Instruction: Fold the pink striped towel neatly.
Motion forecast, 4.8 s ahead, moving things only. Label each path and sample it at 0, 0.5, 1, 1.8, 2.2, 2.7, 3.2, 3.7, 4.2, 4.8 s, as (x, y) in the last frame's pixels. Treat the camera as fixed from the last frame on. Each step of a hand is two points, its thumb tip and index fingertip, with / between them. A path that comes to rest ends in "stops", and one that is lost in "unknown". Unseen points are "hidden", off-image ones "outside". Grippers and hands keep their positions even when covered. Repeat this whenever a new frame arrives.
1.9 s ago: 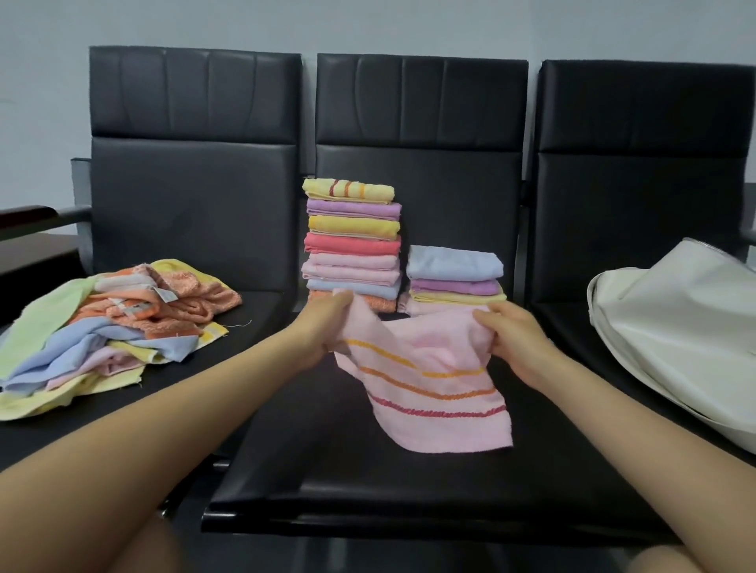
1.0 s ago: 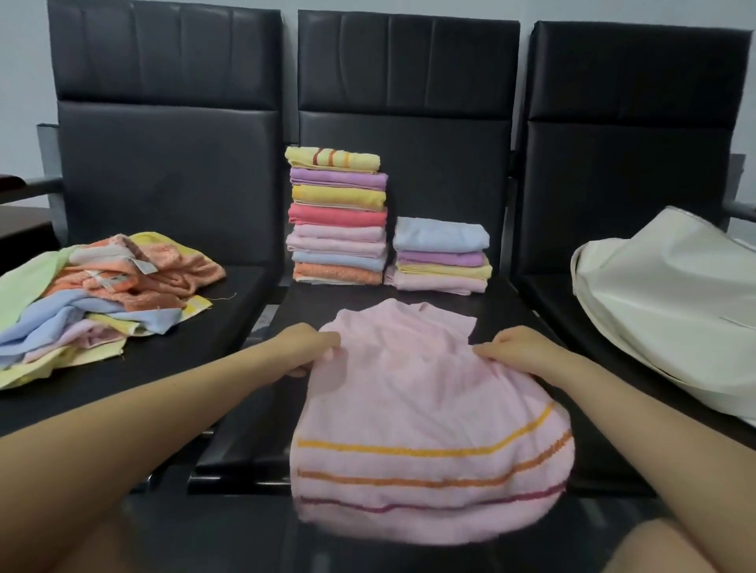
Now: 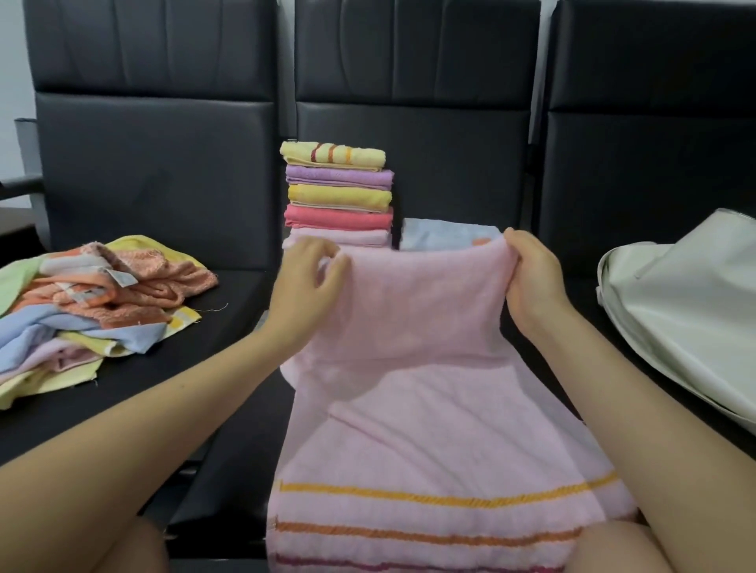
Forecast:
pink striped towel: (425, 396) (424, 429) (425, 411) (428, 426) (436, 433) (447, 459) (436, 414) (402, 372) (398, 377) (410, 373)
left hand: (341, 254)/(339, 271) (333, 312)/(321, 327) (355, 285)/(353, 291) (326, 308)/(320, 317) (367, 306)/(377, 299) (451, 494)/(419, 459) (404, 380)/(400, 390) (369, 346)/(362, 340) (376, 348)/(363, 369) (390, 376)/(368, 387)
right hand: (495, 237)/(480, 240) (469, 316)/(478, 329) (457, 297)/(453, 292) (502, 322)/(508, 303) (494, 320)/(491, 307) (480, 442)/(485, 434) (480, 381)/(492, 388) (444, 353)/(446, 355) (401, 380)/(419, 379) (431, 338)/(426, 346)

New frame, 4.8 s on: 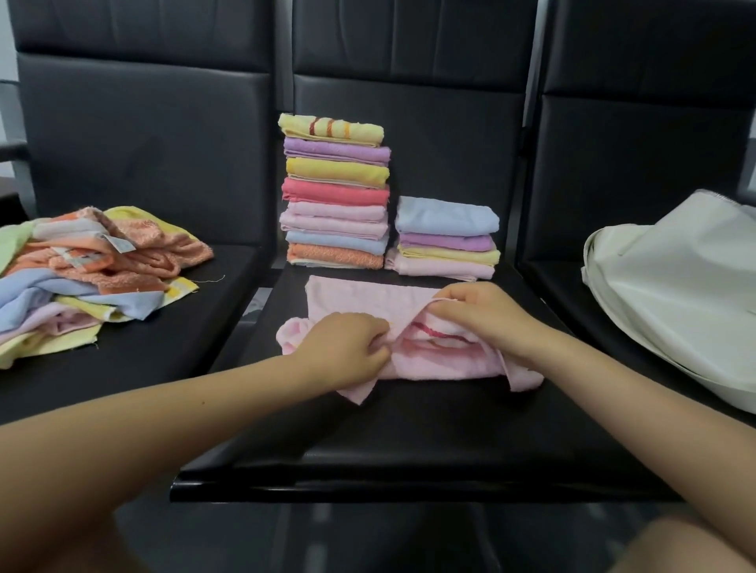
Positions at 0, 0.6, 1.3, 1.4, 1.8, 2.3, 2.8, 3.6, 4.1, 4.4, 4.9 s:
pink striped towel: (408, 337) (414, 335) (411, 326) (410, 325) (413, 337) (416, 331) (418, 288) (421, 362) (411, 394) (405, 382) (402, 375)
left hand: (388, 340)/(368, 350) (344, 291)/(325, 305) (316, 255)/(300, 265) (317, 254)/(307, 266) (326, 283)/(328, 280) (339, 268)/(335, 276) (292, 161)/(303, 159) (281, 167)/(290, 174) (303, 267)/(308, 257) (311, 273)/(305, 255) (301, 302)/(290, 294)
right hand: (428, 304)/(423, 312) (501, 298)/(484, 304) (488, 269)/(494, 280) (487, 274)/(494, 285) (484, 299)/(478, 298) (482, 296)/(496, 308) (534, 204)/(533, 185) (553, 185)/(541, 167) (501, 284)/(492, 283) (474, 280)/(476, 263) (428, 286)/(425, 276)

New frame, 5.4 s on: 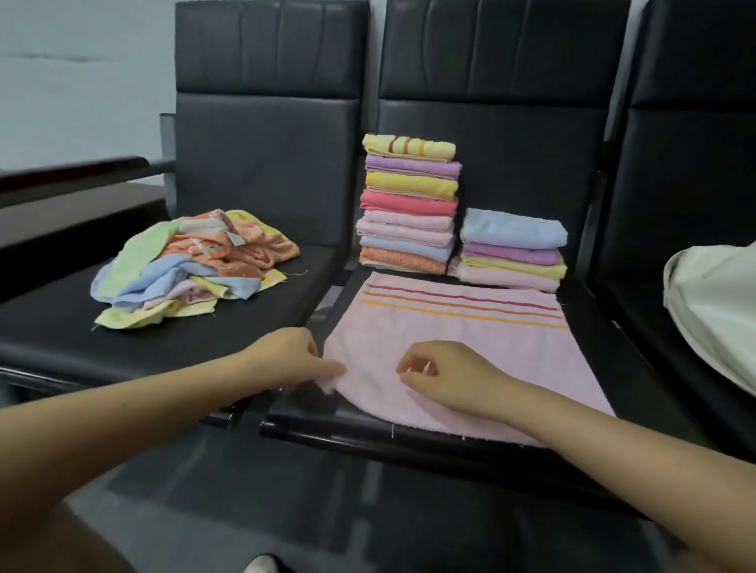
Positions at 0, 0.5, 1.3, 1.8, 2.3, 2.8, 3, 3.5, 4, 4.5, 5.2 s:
pink striped towel: (461, 354) (468, 355) (455, 356) (458, 336) (455, 329) (442, 369) (439, 360) (438, 348) (453, 344) (446, 327) (420, 328)
left hand: (344, 365)/(312, 378) (323, 347)/(334, 357) (298, 377)/(307, 366) (367, 339)/(368, 345) (360, 278)/(358, 299) (359, 320)/(336, 337) (353, 300)/(343, 314) (359, 288)/(359, 293) (406, 289)/(405, 286) (486, 341)/(482, 321) (431, 300)/(429, 269)
right hand: (402, 371)/(397, 371) (366, 418)/(374, 381) (386, 400)/(369, 379) (406, 369)/(425, 387) (556, 324)/(563, 347) (559, 348)/(571, 366) (545, 320)/(549, 337) (533, 307)/(533, 315) (530, 312)/(555, 307) (544, 318)/(549, 321) (451, 312)/(459, 292)

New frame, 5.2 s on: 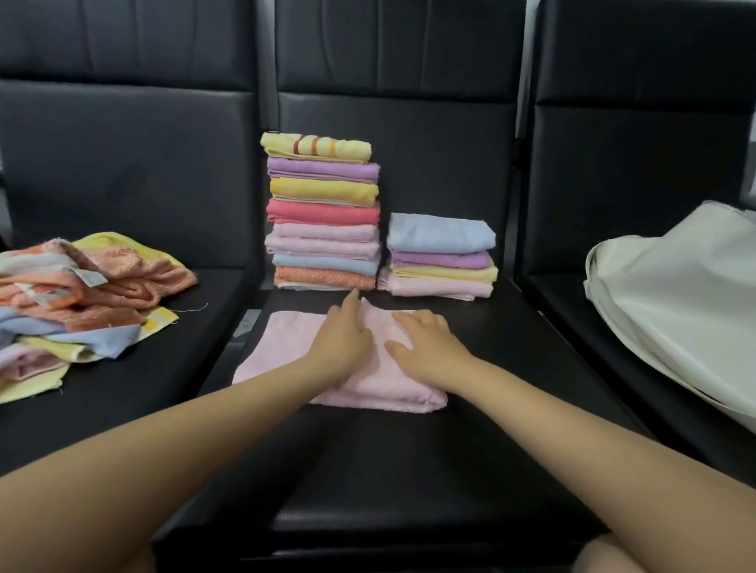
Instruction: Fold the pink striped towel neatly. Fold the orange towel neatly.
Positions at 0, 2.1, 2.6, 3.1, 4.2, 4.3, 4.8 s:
pink striped towel: (354, 360) (327, 353) (373, 321) (387, 277) (433, 218) (427, 215) (435, 217)
left hand: (363, 326)/(357, 288) (306, 318)/(294, 340) (337, 274)/(372, 313) unknown
right hand: (388, 339)/(394, 311) (332, 329)/(356, 337) (384, 286)/(379, 299) (466, 254)/(442, 264) (464, 221)/(474, 215) (453, 218)/(459, 207) (191, 279)/(183, 304)

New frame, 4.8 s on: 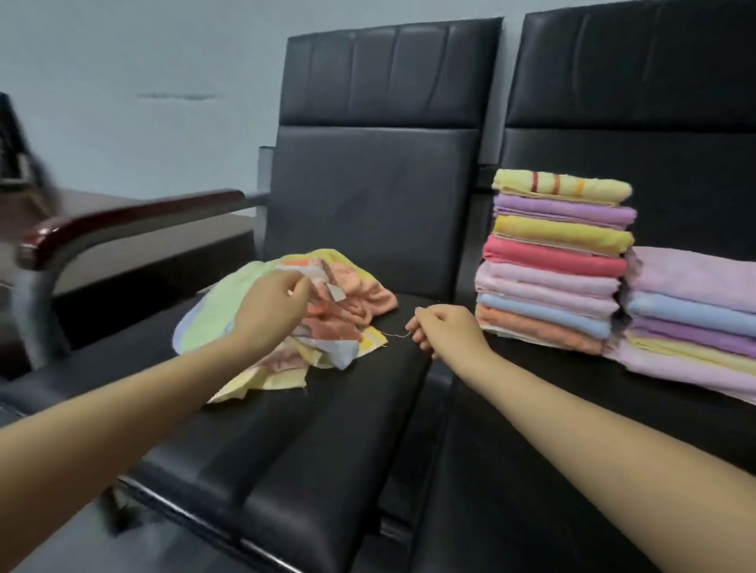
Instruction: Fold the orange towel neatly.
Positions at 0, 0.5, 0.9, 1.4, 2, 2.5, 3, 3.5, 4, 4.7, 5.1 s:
orange towel with white trim: (337, 301) (317, 304) (371, 234) (580, 130) outside (649, 549) outside (641, 562) outside outside (617, 546)
left hand: (302, 283)/(310, 305) (257, 305)/(254, 295) (277, 252)/(286, 275) outside outside (627, 355)/(591, 356) (617, 441)/(573, 396) (515, 336)/(521, 350) (606, 473)/(563, 476) (707, 515)/(646, 473) (561, 335)/(555, 359)
right hand: (418, 311)/(409, 334) (304, 269)/(291, 276) (430, 102)/(429, 110) outside unknown

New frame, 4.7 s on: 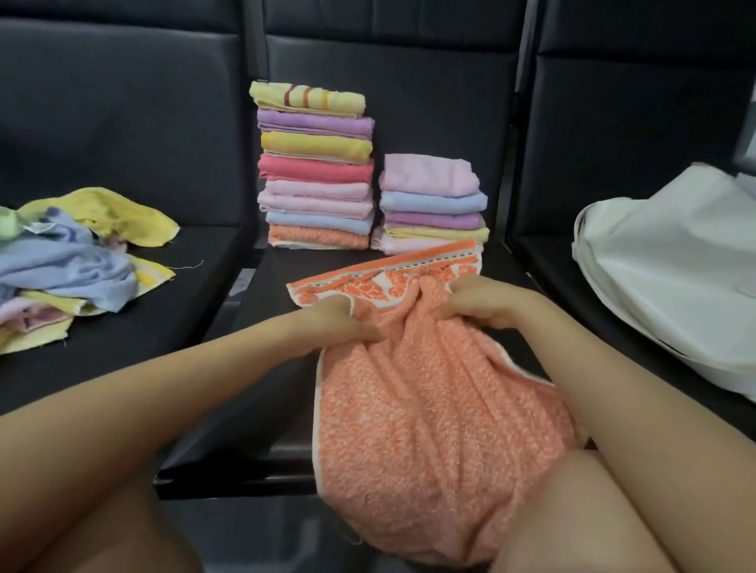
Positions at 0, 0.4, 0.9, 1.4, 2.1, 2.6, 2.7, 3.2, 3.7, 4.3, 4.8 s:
orange towel with white trim: (431, 396) (391, 375) (358, 386) (365, 391) (347, 323) (397, 336) (392, 334) (367, 311) (357, 300) (371, 356) (369, 349)
left hand: (393, 333)/(376, 321) (317, 236)/(318, 256) (302, 283)/(276, 277) (362, 390)/(348, 390) (309, 261)/(303, 268) (378, 425)/(371, 381) (367, 392)/(353, 379) (356, 288)/(357, 302) (308, 268)/(297, 277) (328, 320)/(321, 338) (292, 277)/(281, 294)
right hand: (437, 318)/(436, 313) (430, 248)/(435, 262) (425, 299)/(448, 307) (448, 312)/(437, 315) (424, 302)/(432, 310) (476, 276)/(468, 277) (495, 298)/(493, 302) (388, 332)/(387, 297) (404, 276)/(414, 289) (429, 334)/(459, 355) (467, 277)/(481, 296)

